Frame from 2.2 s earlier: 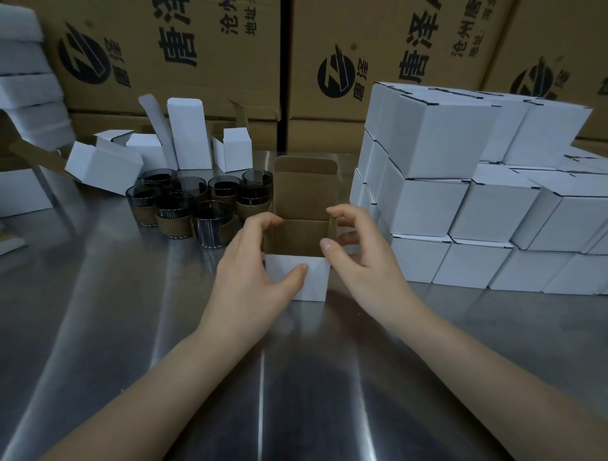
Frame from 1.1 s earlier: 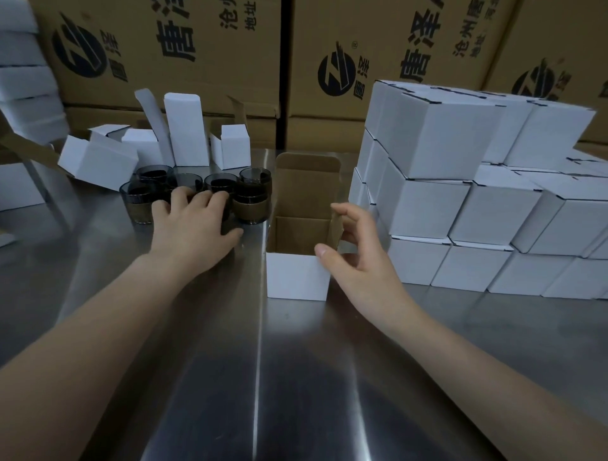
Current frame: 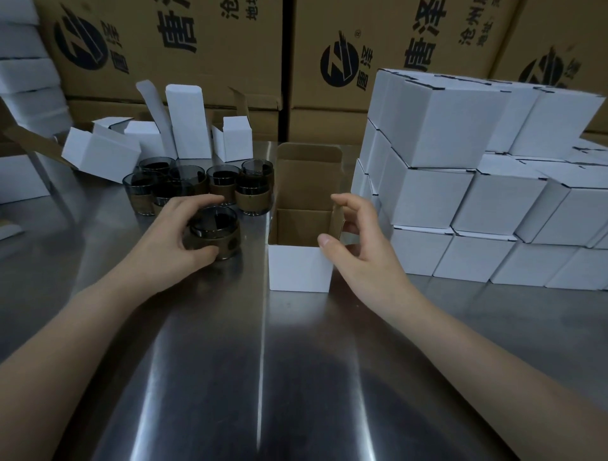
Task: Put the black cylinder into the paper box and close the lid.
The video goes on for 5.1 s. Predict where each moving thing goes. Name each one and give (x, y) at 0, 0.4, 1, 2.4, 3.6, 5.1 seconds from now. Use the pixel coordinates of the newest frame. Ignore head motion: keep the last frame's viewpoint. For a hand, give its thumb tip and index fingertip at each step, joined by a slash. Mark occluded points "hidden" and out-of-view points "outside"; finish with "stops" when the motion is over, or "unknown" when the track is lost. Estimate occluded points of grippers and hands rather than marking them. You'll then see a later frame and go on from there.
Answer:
black glass cylinder with brown sleeve: (215, 232) (219, 228) (288, 184) (332, 208) (326, 242) (308, 232)
left hand: (215, 249)/(223, 196) (240, 238)/(217, 187) (313, 212)/(276, 112) (304, 260)/(280, 171) (320, 280)/(299, 190) (314, 257)/(304, 210)
right hand: (316, 235)/(329, 196) (317, 235)/(328, 195) (346, 211)/(346, 177) (326, 230)/(351, 180) (313, 251)/(325, 220) (338, 239)/(320, 235)

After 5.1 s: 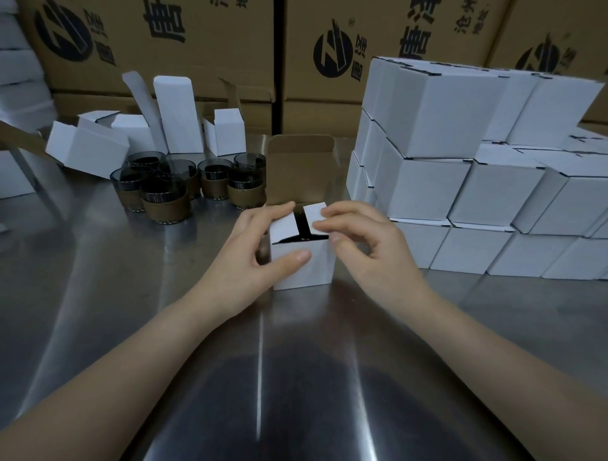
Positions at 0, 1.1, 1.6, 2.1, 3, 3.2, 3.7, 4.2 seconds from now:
white paper box: (302, 249) (304, 248) (302, 250) (300, 252) (295, 259) stops
left hand: (309, 251)/(298, 204) (285, 225)/(287, 212) (288, 229)/(295, 223) (312, 263)/(306, 215) (306, 244)/(310, 217) (302, 247)/(310, 219) (290, 228)/(310, 222) (291, 236)/(308, 220)
right hand: (333, 233)/(314, 229) (330, 230)/(315, 209) (323, 238)/(317, 226) (314, 252)/(317, 221) (316, 233)/(307, 216) (315, 239)/(306, 222) (318, 228)/(306, 234) (313, 239)/(307, 231)

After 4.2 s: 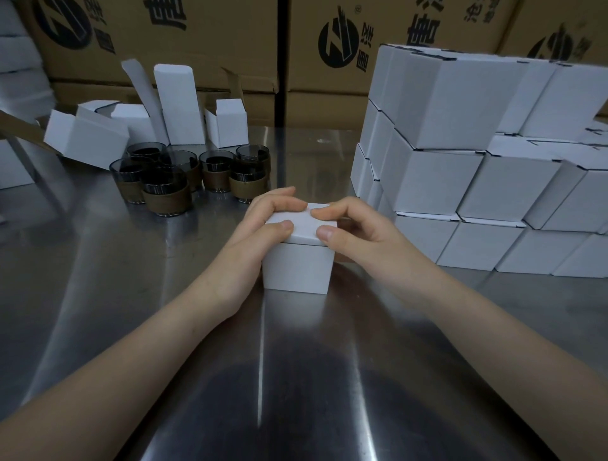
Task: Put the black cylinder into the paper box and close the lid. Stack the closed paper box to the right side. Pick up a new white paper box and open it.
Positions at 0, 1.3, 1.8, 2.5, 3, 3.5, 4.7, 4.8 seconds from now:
white paper box: (299, 251) (316, 256) (406, 200) (561, 103) (557, 113) (538, 119) stops
left hand: (295, 230)/(312, 213) (331, 258)/(318, 214) (329, 268)/(340, 278) (336, 287)/(347, 296) (336, 287)/(347, 295) (276, 227)/(281, 235) (76, 185)/(36, 163) (78, 190)/(47, 169)
right hand: (318, 232)/(311, 224) (291, 298)/(302, 220) unknown

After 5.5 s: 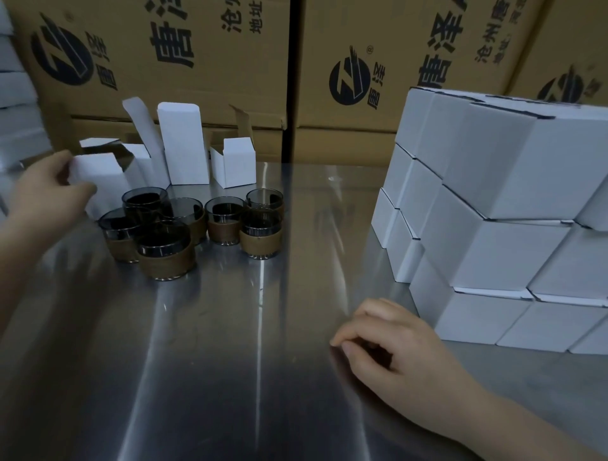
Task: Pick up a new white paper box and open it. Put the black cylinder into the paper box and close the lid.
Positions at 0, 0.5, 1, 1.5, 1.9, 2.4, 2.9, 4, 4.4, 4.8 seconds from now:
white paper box: (103, 181) (96, 143) hidden (387, 361) (386, 365) (383, 368) (357, 373) (375, 388) outside outside
black glass cylinder with brown sleeve: (165, 252) (165, 252) (165, 252) (165, 252) (165, 252) (165, 252) (168, 249) (203, 226) (328, 268) (409, 319)
left hand: (88, 187)/(74, 158) (81, 143)/(55, 91) (311, 236)/(245, 150) (368, 345)/(324, 235) (370, 360)/(351, 272) (372, 339)/(329, 274) (198, 255)/(162, 216) (232, 227)/(173, 176) (361, 302)/(289, 192) (438, 363)/(377, 250)
right hand: (345, 343)/(335, 351) (345, 345)/(337, 352) (364, 322)/(348, 304) (407, 285)/(382, 253) (396, 280)/(399, 300) (403, 274)/(413, 313) (387, 292)/(411, 323) (358, 359)/(377, 246) (457, 301)/(443, 229) (458, 308)/(429, 229)

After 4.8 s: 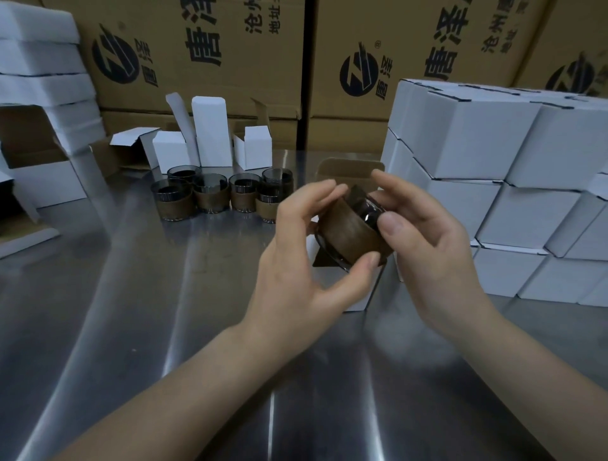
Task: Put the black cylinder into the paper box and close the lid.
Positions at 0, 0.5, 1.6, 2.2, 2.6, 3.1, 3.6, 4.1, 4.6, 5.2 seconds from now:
white paper box: (347, 280) (349, 277) (355, 278) (365, 283) (364, 284) (349, 274) stops
black glass cylinder with brown sleeve: (354, 229) (360, 217) (363, 245) (372, 254) (373, 256) (345, 257) (345, 257) hidden hidden hidden
left hand: (370, 255)/(330, 181) (367, 282)/(331, 199) (377, 299)/(345, 219) (388, 304)/(358, 233) (386, 304)/(357, 229) (358, 282)/(340, 218) (333, 257)/(341, 239) (331, 255)/(341, 236) (333, 250)/(343, 244) (352, 283)/(344, 240)
right hand: (382, 219)/(375, 176) (385, 206)/(389, 164) (350, 260)/(363, 223) (353, 267)/(357, 251) (351, 267)/(355, 256) (380, 225)/(363, 210) (358, 246)/(368, 188) (360, 245)/(354, 234) (355, 257)/(348, 244) (367, 279)/(351, 241)

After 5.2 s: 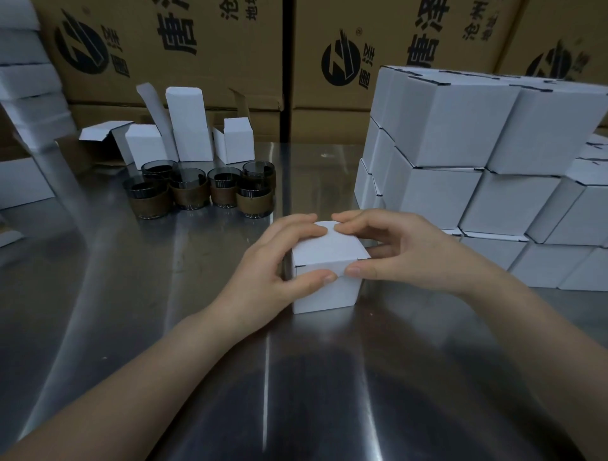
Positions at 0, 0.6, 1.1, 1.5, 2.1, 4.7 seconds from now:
left hand: (334, 277)/(325, 233) (329, 250)/(328, 227) (327, 253)/(332, 230) (314, 248)/(332, 235) (317, 258)/(326, 216) unknown
right hand: (349, 272)/(333, 234) (350, 252)/(330, 230) (353, 259)/(333, 234) (349, 238)/(333, 237) (346, 254)/(333, 237) unknown

